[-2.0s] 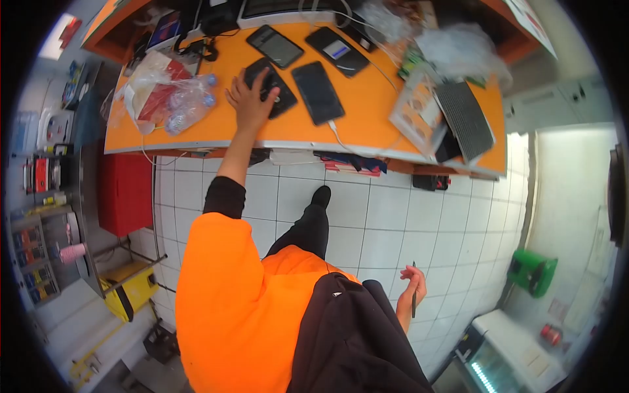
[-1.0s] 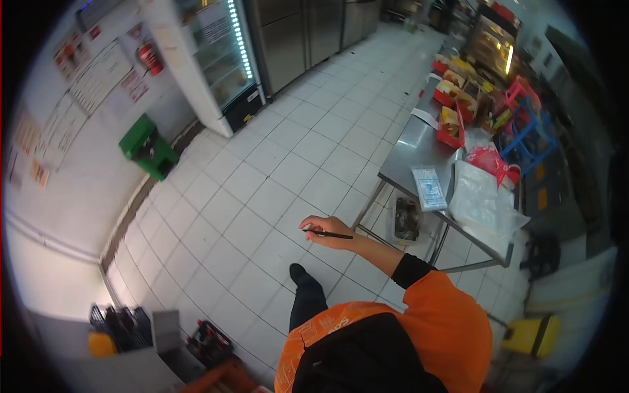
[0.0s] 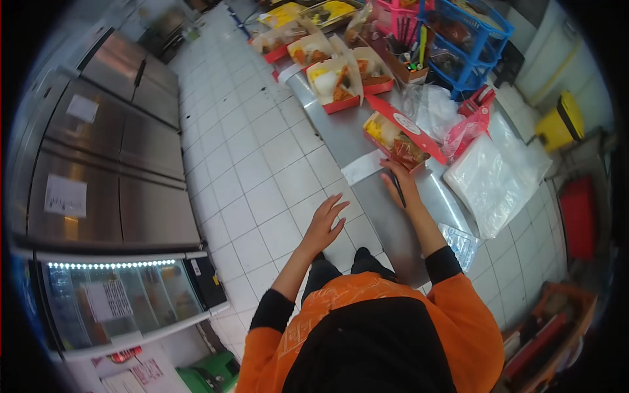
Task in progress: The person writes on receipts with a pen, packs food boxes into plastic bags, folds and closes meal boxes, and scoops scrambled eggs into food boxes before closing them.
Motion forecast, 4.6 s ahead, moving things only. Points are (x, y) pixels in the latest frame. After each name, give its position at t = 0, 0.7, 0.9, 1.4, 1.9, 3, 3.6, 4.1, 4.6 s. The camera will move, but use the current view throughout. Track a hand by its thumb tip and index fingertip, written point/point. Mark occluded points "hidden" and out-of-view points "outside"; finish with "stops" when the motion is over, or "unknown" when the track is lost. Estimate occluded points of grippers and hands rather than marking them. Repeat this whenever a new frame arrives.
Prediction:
black pen: (398, 190) (390, 176) (384, 166) (387, 175) (392, 190) (389, 184) (386, 194) (376, 181) (378, 191)
long white receipt: (365, 167) (370, 177) (371, 177) (367, 193) stops
left hand: (345, 220)/(349, 202) (347, 177)/(367, 175) (348, 177)/(366, 176) (362, 158)/(369, 157) (371, 136)/(381, 135) unknown
right hand: (384, 177)/(384, 163) (390, 153)/(395, 149) (383, 147)/(392, 142) (393, 148)/(392, 152) (397, 163)/(392, 168) (392, 156)/(391, 161) (391, 167)/(389, 173) (383, 156)/(383, 161) (383, 168)/(382, 170)

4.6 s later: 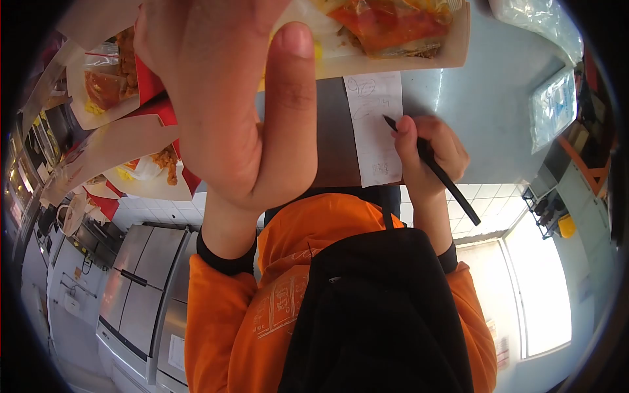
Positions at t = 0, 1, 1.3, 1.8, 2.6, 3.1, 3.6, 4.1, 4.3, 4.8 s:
black pen: (432, 167) (502, 64) stops
red meal box with round logo: hidden (394, 73) (380, 38) (375, 53) (358, 64) (363, 68) (362, 77) (340, 2) outside outside
right hand: (395, 122)/(402, 133) (487, 139)/(554, 89) (447, 87)/(512, 24) (512, 83)/(493, 4) (541, 138)/(507, 33) (441, 143)/(469, 82) (447, 172)/(396, 178) unknown

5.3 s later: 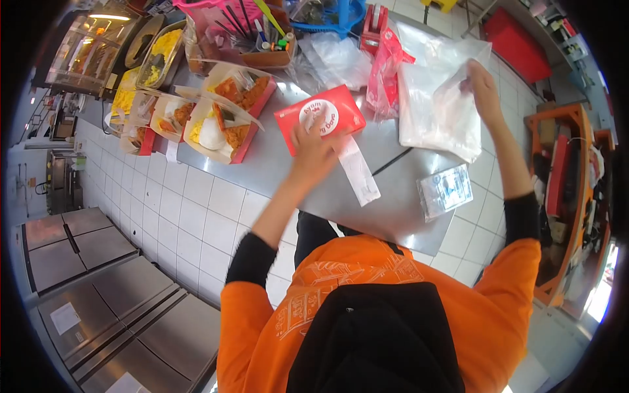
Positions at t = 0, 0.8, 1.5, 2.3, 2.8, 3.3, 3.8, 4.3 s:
clear plastic bag: (447, 103) (321, 198) (337, 225) (264, 231) (193, 193) (231, 195) (227, 180) (220, 193)
left hand: (340, 150)/(347, 128) (301, 211)/(307, 189) (330, 226)/(328, 227) (237, 254)/(227, 260) (186, 226)/(186, 212) (194, 255)/(195, 246) (161, 196)/(157, 170) (179, 240)/(169, 216)
right hand: (470, 64)/(459, 69) (363, 177)/(339, 164) (330, 239)/(340, 233) (293, 210)/(271, 197) (215, 201)/(180, 180) (316, 67)/(323, 59) (292, 217)/(295, 206) (325, 128)/(282, 117)

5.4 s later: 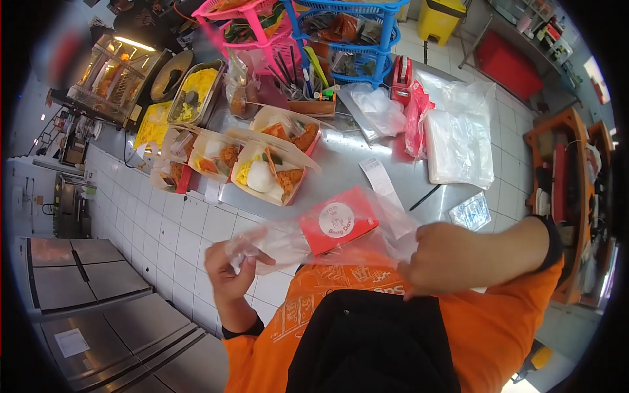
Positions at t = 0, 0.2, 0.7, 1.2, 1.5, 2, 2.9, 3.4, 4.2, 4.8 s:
red meal box with round logo: (338, 221) (345, 227) (336, 221) (335, 217) (348, 221) (358, 219) (263, 246) (268, 235) (339, 225) (343, 223)
clear plastic bag: (329, 234) (337, 236) (325, 218) (329, 219) (340, 215) (369, 203) (266, 253) (274, 242) (342, 225) (345, 221)
left hand: (256, 250)/(243, 219) (251, 249)/(243, 221) (273, 261)/(243, 221) (354, 233)/(358, 211) (361, 227)/(365, 207) (359, 201)/(365, 187) (250, 248)/(251, 230) (258, 252)/(264, 243) (330, 241)/(337, 229) (331, 234)/(340, 226)
right hand: (409, 304)/(420, 268) (427, 271)/(418, 228) (346, 220)/(344, 201) (343, 225)/(341, 211) (305, 268)/(294, 258) (390, 248)/(415, 235) (315, 103)/(310, 99) (315, 79)/(316, 76) (313, 92)/(320, 85) (320, 89)/(321, 84)

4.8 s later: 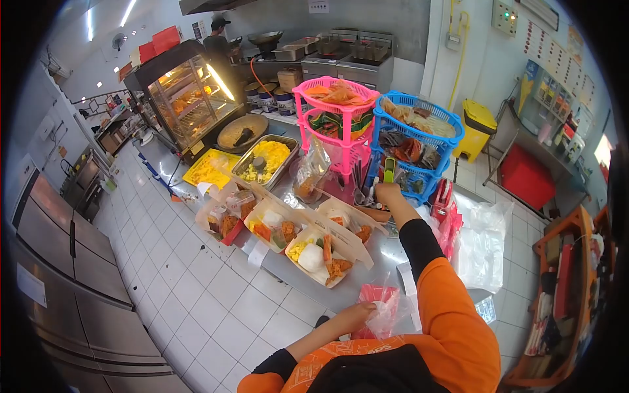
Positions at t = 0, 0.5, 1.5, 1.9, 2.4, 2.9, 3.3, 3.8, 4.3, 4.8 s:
red meal box with round logo: (377, 310) (378, 309) (381, 297) (380, 300) (379, 303) (382, 306) stops
clear plastic bag: (380, 309) (382, 309) (383, 307) (385, 312) (385, 309) (379, 291) (373, 294) stops
left hand: (366, 318)/(374, 313) (368, 317)/(376, 313) (380, 319)/(385, 313) (377, 320)/(383, 314) (378, 316)/(379, 310) (382, 302)/(380, 292) (379, 305)/(376, 294) stops
right hand: (379, 197)/(380, 193) (380, 192)/(379, 191) (386, 308)/(386, 306) (406, 311)/(406, 307) (390, 317)/(389, 308) (382, 314)/(381, 308) (386, 311)/(398, 291) (387, 309)/(399, 294) (385, 311)/(396, 296) (391, 316)/(391, 313)

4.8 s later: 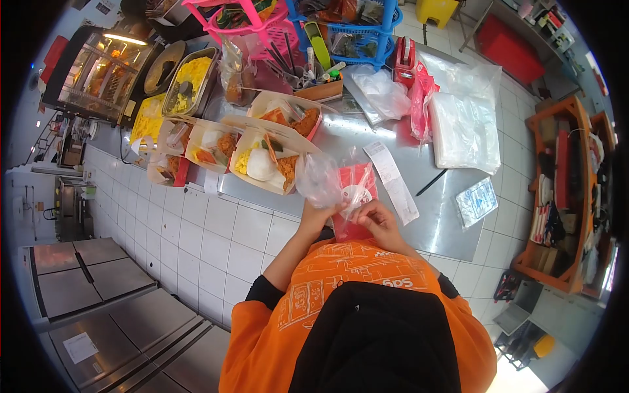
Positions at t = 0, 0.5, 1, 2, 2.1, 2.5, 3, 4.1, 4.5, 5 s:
black pen: (431, 182) (431, 182) (431, 182) (431, 182) (431, 182) (431, 182) (431, 182) (431, 182) (437, 185) (454, 197)
red meal box with round logo: (355, 199) (380, 184) stops
long white receipt: (391, 182) (390, 177) (396, 127) (395, 113) (392, 115) (391, 126) (403, 157) (387, 170) stops
white receipt: (210, 183) (210, 183) (210, 183) (210, 183) (210, 183) (210, 183) (210, 183) (210, 183) (207, 177) (253, 216)
left hand: (344, 206)/(342, 197) (375, 220)/(365, 190) (391, 128)/(395, 108) (406, 109)/(407, 113) (404, 103)/(404, 111) (409, 105)/(407, 110) (398, 117)/(398, 122) (325, 188)/(322, 167) (213, 183)/(199, 180) (250, 221)/(259, 205)
right hand: (360, 220)/(360, 216) (393, 168)/(402, 146) (409, 108)/(409, 95) (409, 143)/(406, 147) (407, 145)/(404, 148) (412, 156)/(409, 157) (425, 184)/(424, 185) (440, 161)/(438, 147) (441, 195)/(437, 184) (437, 195)/(441, 194)

